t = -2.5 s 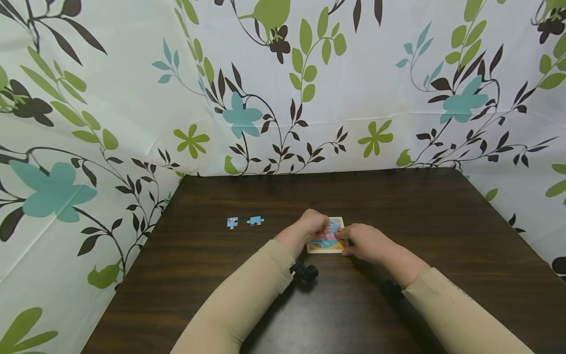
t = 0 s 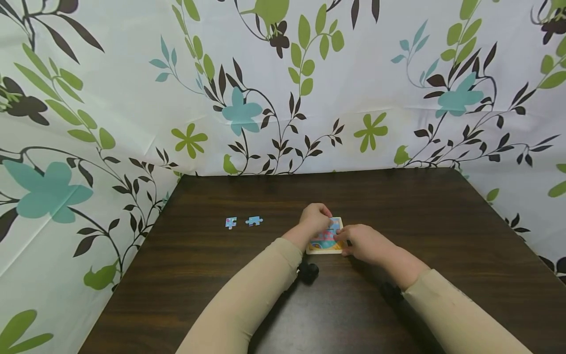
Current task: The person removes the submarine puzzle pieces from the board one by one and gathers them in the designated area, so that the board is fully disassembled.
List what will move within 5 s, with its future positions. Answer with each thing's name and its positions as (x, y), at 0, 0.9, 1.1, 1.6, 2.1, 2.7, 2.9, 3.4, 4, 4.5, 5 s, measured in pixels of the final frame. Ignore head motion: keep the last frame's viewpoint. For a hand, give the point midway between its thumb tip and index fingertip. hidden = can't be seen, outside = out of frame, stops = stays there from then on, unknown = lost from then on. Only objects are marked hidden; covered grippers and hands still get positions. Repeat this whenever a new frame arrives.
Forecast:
light blue corner puzzle piece: (334, 224) (309, 215) (295, 212) (275, 219) stops
left hand: (331, 222) (305, 212) (290, 211) (268, 217) (269, 219) (289, 223) (304, 233) (309, 238) stops
right hand: (339, 251) (338, 252) (338, 252) (338, 252) (337, 252) (337, 252) (337, 252) (326, 250) stops

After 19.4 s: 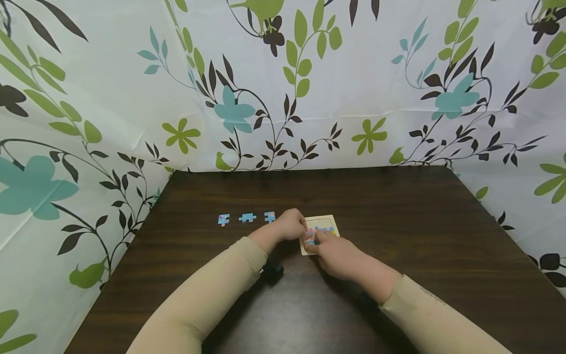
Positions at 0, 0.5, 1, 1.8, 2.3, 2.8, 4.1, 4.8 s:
pink puzzle piece: (310, 234) (311, 235) (310, 233) (312, 233) (306, 218) (282, 215) (216, 242) (217, 243)
left hand: (303, 238) (304, 239) (302, 237) (311, 239) (307, 223) (278, 218) (209, 241) (208, 242)

